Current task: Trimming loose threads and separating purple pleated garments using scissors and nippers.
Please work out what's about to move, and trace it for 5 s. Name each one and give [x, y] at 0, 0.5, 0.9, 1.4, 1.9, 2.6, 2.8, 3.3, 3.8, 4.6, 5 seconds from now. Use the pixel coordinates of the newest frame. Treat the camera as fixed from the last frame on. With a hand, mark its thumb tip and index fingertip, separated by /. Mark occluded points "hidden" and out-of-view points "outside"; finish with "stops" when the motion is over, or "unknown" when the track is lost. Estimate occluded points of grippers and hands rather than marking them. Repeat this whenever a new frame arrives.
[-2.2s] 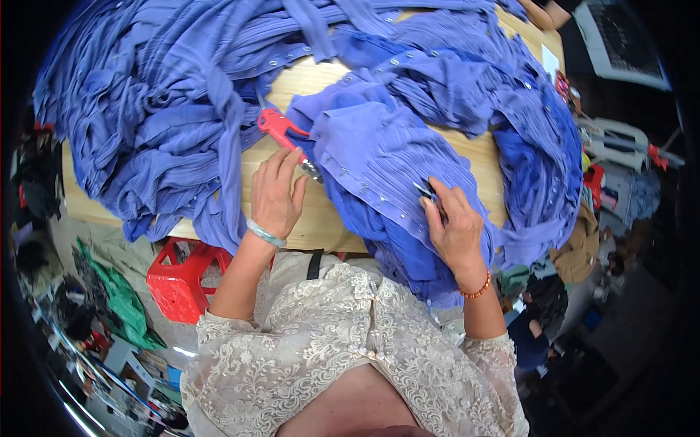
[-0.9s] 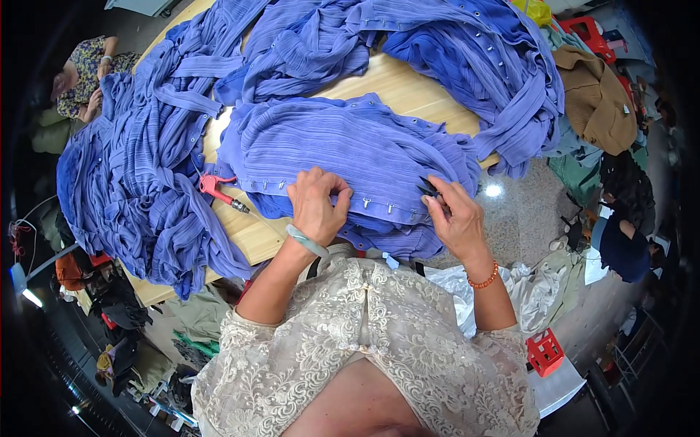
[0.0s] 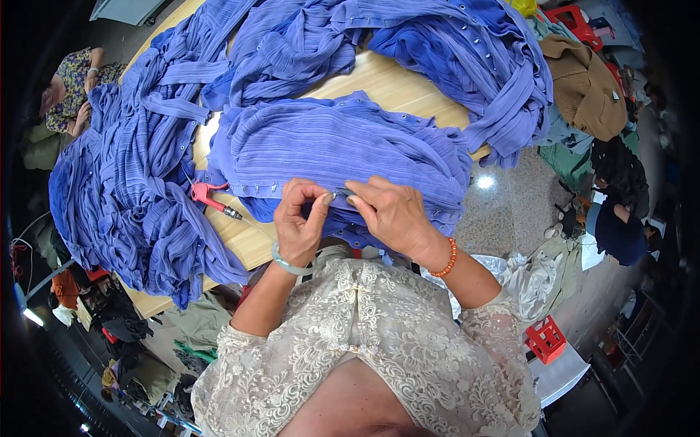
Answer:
black thread nippers: [346, 193] [433, 186] [432, 192] [371, 203] [410, 182] [461, 202] [458, 204] [458, 208] [449, 211] [450, 211] [424, 233]
purple pleated buttoned garment: [334, 155] [343, 157] [345, 158] [352, 157] [344, 155] [367, 163] [362, 163] [367, 161] [356, 162] [354, 160] [360, 161]
left hand: [325, 196]/[321, 198] [358, 199]/[339, 192] [360, 193]/[353, 193] [346, 201]/[343, 201] [305, 207]/[301, 212] [331, 177]/[327, 180] [349, 193]/[352, 188] [377, 208]/[386, 199] [362, 228]/[368, 224] [378, 222]/[384, 209] [374, 234]/[379, 224]
right hand: [353, 202]/[352, 184] [423, 188]/[428, 170] [422, 195]/[426, 176] [378, 215]/[376, 192] [405, 190]/[408, 170] [446, 204]/[453, 189] [445, 206]/[451, 193] [448, 208]/[452, 196] [439, 213]/[442, 199] [439, 214]/[443, 197] [416, 238]/[417, 210]

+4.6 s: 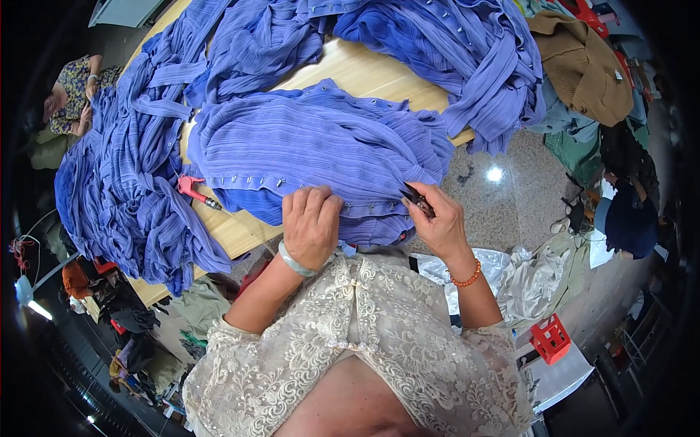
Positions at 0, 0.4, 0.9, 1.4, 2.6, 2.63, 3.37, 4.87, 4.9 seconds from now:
black thread nippers: [418, 200] [383, 223] [355, 216] [444, 188] [451, 204] [451, 204] [450, 215] [442, 210] [443, 210]
purple pleated buttoned garment: [310, 149] [312, 149] [302, 149] [311, 146] [340, 157] stops
left hand: [335, 212]/[340, 198] [331, 224]/[333, 214] [340, 229]/[345, 221] [331, 237]/[327, 220] [414, 214]/[411, 198] [414, 213]/[411, 198] [407, 218]/[408, 217] [413, 234]/[418, 222] [415, 232]/[420, 219]
right hand: [407, 204]/[410, 185] [376, 228]/[375, 199] [364, 224]/[357, 202] [424, 189]/[435, 178] [438, 207]/[434, 205] [438, 208]/[434, 205] [436, 209]/[434, 203] [429, 210]/[422, 213] [430, 211]/[424, 213]

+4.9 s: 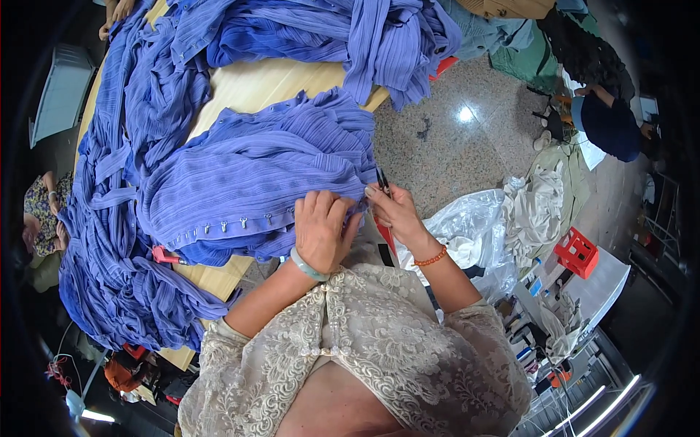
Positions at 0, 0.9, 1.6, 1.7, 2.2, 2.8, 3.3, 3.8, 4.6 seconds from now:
black thread nippers: [383, 184] [399, 190] [387, 182] [381, 180] [392, 188] [395, 195] [415, 202] [376, 215] [375, 214]
left hand: [356, 219]/[353, 205] [354, 208]/[355, 205] [355, 237]/[350, 232] [353, 228]/[349, 223] [362, 208]/[356, 197] [353, 205]/[350, 204] [351, 209]/[348, 207] [350, 206]/[348, 203] [360, 214]/[359, 206]
right hand: [369, 190]/[365, 194] [383, 193]/[375, 210] [369, 186]/[367, 182] [365, 187]/[362, 182] [371, 197]/[366, 195] [372, 197]/[369, 195] [389, 200]/[392, 189] [378, 225]/[379, 203] [375, 222]/[379, 207]

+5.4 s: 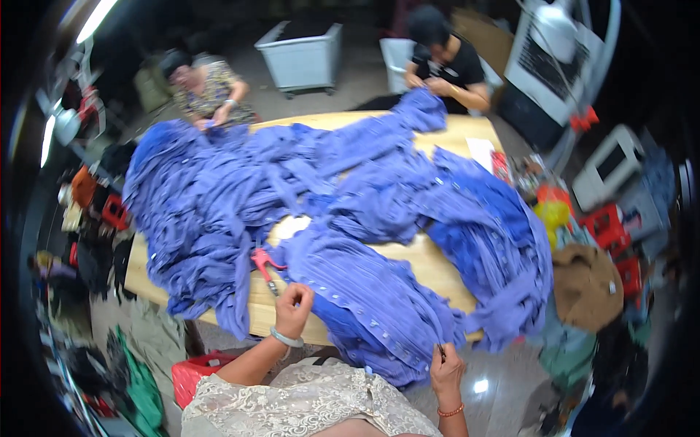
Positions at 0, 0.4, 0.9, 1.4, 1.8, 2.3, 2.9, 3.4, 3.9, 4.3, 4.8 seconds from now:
black thread nippers: [442, 354] [406, 306] [372, 297] [408, 326] [436, 347] [446, 369] [462, 366] [454, 364] stops
purple pleated buttoned garment: [370, 293] [350, 270] [329, 272] [349, 275] [368, 288] [382, 300] [391, 304] stops
left hand: [312, 295]/[310, 299] [184, 310]/[172, 314] [148, 394]/[145, 403] [193, 347]/[186, 342] [349, 340]/[351, 320] [364, 348]/[377, 328] [366, 352]/[380, 336] [412, 357]/[424, 346] [405, 358]/[414, 353] [408, 362]/[421, 351] [408, 362]/[417, 356]
right hand: [434, 348]/[439, 352] [400, 312]/[396, 303] [368, 302]/[369, 297] [405, 310]/[402, 304] [419, 350]/[432, 333] [435, 364]/[442, 361] [452, 362]/[449, 366] [444, 362]/[442, 365] [443, 355]/[442, 358] stops

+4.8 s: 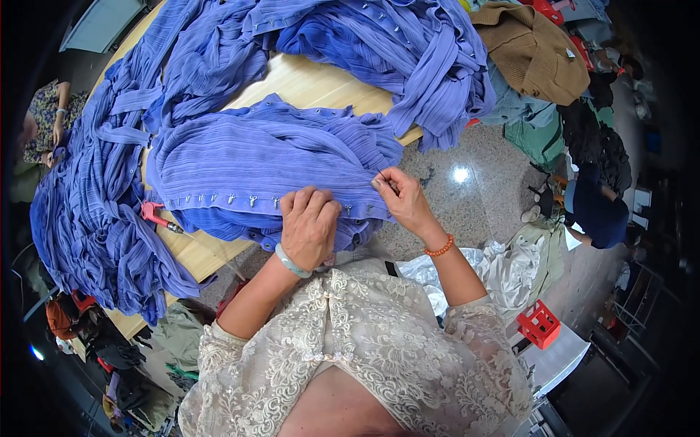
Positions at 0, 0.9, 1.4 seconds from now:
black thread nippers: [390, 185] [351, 219] [391, 195]
left hand: [333, 217]/[338, 204] [336, 226]/[341, 217] [278, 253]/[276, 250]
right hand: [373, 182]/[377, 184] [360, 225]/[351, 203] [379, 200]/[380, 182]

